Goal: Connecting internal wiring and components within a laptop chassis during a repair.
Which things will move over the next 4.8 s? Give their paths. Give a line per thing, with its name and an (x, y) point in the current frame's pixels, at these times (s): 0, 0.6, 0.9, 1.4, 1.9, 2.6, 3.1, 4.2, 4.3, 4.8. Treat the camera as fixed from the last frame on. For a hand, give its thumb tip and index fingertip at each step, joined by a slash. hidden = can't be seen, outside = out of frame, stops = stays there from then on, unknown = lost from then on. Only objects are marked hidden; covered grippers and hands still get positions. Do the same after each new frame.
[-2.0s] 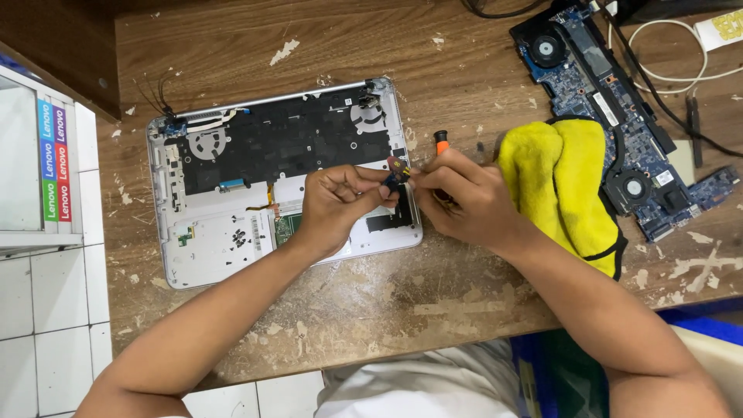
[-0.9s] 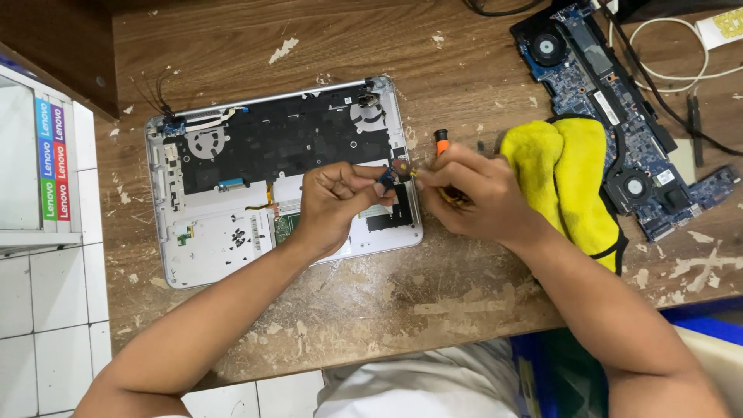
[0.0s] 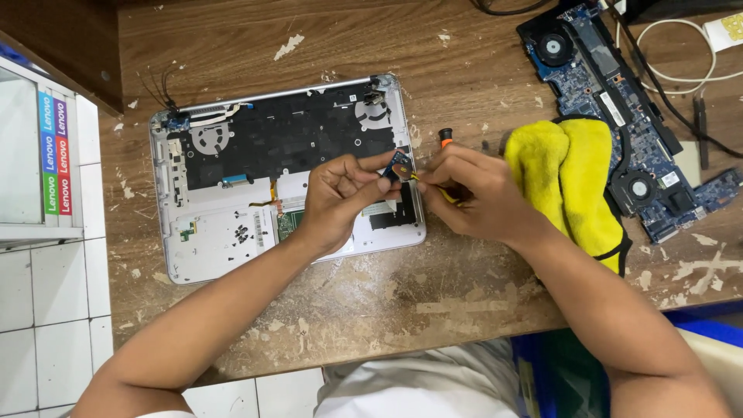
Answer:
small blue circuit board: (394, 167) (391, 171) (389, 173) (389, 172) (388, 172) (386, 170) (393, 183) (394, 178) (394, 178) (401, 177)
yellow toothbrush: (417, 179) (424, 170) (413, 181) (400, 191) (410, 177) (417, 178) (407, 185) (416, 174) (414, 172) (402, 185)
left hand: (386, 184)/(378, 182) (384, 182)/(378, 156) (381, 179)/(376, 151) (385, 189)/(382, 151) (389, 179)/(388, 147) (378, 177)/(388, 149) (391, 190)/(399, 156) (395, 188)/(404, 157) (396, 191)/(402, 159) (400, 195)/(401, 156)
right hand: (415, 182)/(420, 186) (433, 172)/(431, 172) (421, 186)/(419, 184) (398, 196)/(408, 201) (408, 179)/(415, 187) (418, 179)/(426, 184) (409, 188)/(416, 194) (421, 176)/(422, 180) (419, 174)/(421, 177) (400, 190)/(406, 193)

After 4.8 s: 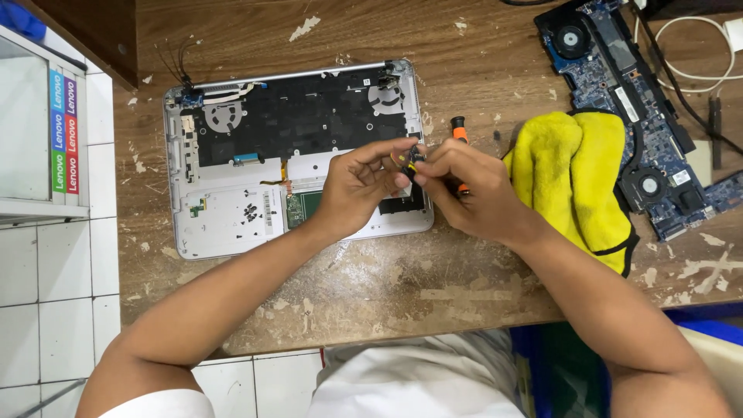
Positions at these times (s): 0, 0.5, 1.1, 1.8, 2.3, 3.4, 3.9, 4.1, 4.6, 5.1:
small blue circuit board: (412, 161) (407, 162) (401, 152) (401, 152) (403, 153) (398, 152) (398, 152) (398, 149) (402, 154) (402, 156)
yellow toothbrush: (414, 168) (423, 161) (413, 172) (411, 169) (411, 174) (418, 159) (419, 159) (426, 158) (431, 152) (423, 163)
left hand: (411, 179)/(414, 141) (407, 172)/(412, 137) (397, 162)/(402, 133) (394, 159)/(404, 133) (397, 165)/(404, 134) (388, 157)/(404, 131) (389, 158)/(405, 131) (388, 155)/(402, 129) (393, 160)/(405, 133) (395, 164)/(407, 136)
right hand: (412, 173)/(418, 176) (425, 165)/(429, 169) (414, 173)/(422, 183) (411, 173)/(418, 181) (411, 174)/(420, 185) (429, 165)/(429, 163) (430, 164)/(430, 162) (435, 160)/(435, 162) (439, 158)/(439, 159) (427, 168)/(429, 166)

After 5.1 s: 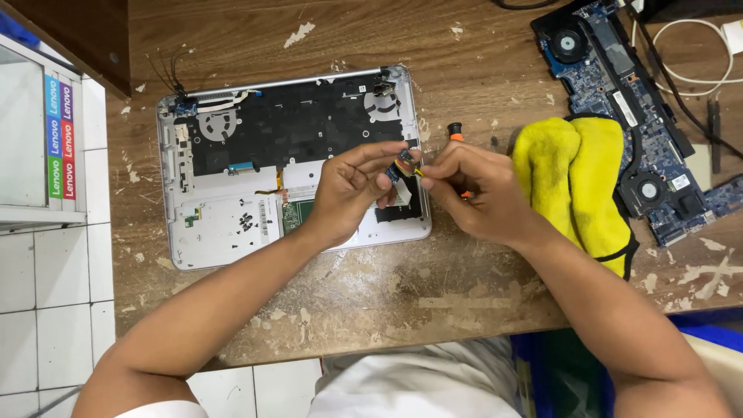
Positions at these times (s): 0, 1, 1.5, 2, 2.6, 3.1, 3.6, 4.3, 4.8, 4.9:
small blue circuit board: (398, 166) (407, 173) (400, 178) (406, 175) (403, 195) (395, 183) (395, 187) (395, 183) (394, 182) (389, 178)
yellow toothbrush: (419, 173) (412, 177) (429, 178) (440, 159) (422, 175) (417, 178) (419, 182) (419, 180) stops
left hand: (390, 175)/(403, 145) (403, 186)/(411, 156) (403, 183)/(412, 155) (407, 192)/(411, 154) (407, 206)/(402, 165) (395, 199)/(391, 161) (396, 200)/(394, 163) (394, 196)/(392, 160) (395, 195)/(391, 160) (389, 190)/(388, 155)
right hand: (423, 178)/(425, 176) (411, 183)/(419, 186) (433, 180)/(440, 185) (442, 162)/(447, 165) (428, 174)/(422, 172) (424, 178)/(419, 177) (423, 181)/(418, 180) (422, 181)/(419, 181) (417, 181)/(416, 181) (420, 176)/(420, 177)

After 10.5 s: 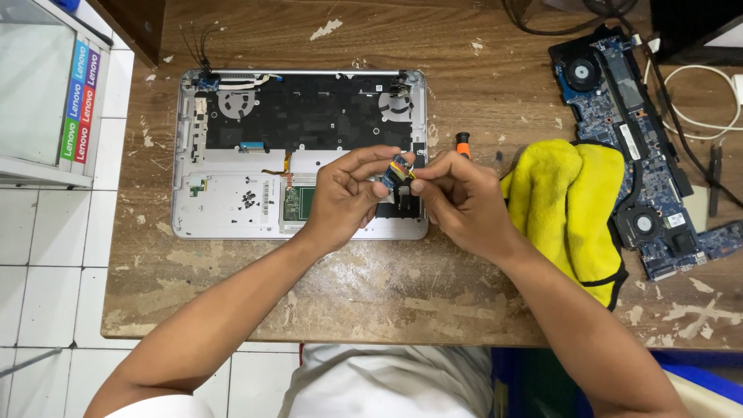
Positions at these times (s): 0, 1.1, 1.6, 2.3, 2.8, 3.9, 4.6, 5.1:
left hand: (387, 183)/(396, 151) (391, 178)/(395, 151) (401, 182)/(399, 153) (404, 189)/(401, 157) (406, 197)/(400, 149) (402, 191)/(398, 142) (392, 182)/(393, 141) (393, 180)/(395, 140)
right hand: (419, 186)/(415, 178) (411, 186)/(417, 189) (408, 184)/(415, 191) (423, 176)/(428, 181) (415, 182)/(420, 186) (413, 187)/(419, 196) (409, 189)/(416, 196) (409, 187)/(414, 192)

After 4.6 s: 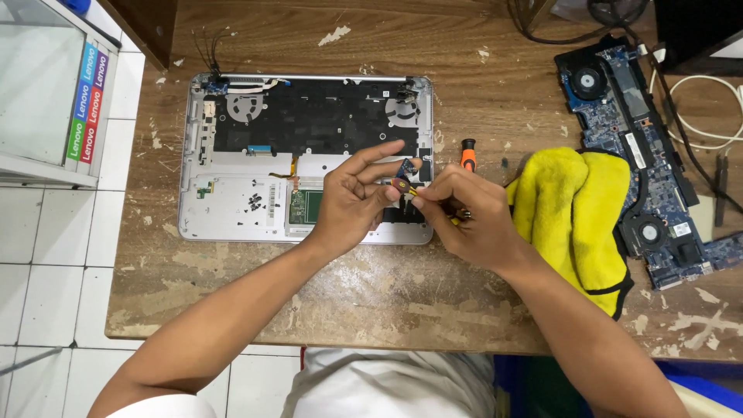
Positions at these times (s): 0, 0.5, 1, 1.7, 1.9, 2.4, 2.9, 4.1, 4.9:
yellow toothbrush: (413, 192) (412, 190) (412, 189) (412, 193) (429, 184) (416, 191) (424, 185) (413, 193) (412, 191)
left hand: (398, 187)/(398, 146) (398, 186)/(400, 145) (393, 181)/(397, 142) (412, 201)/(413, 157) (397, 189)/(402, 147) (385, 182)/(395, 144) (395, 188)/(402, 149) (391, 190)/(400, 153) (400, 189)/(402, 157)
right hand: (414, 195)/(421, 202) (415, 193)/(420, 197) (415, 194)/(418, 198) (414, 194)/(420, 201) (430, 185)/(434, 190) (415, 193)/(420, 197) (432, 191)/(429, 190) (410, 197)/(417, 200) (413, 192)/(418, 209)

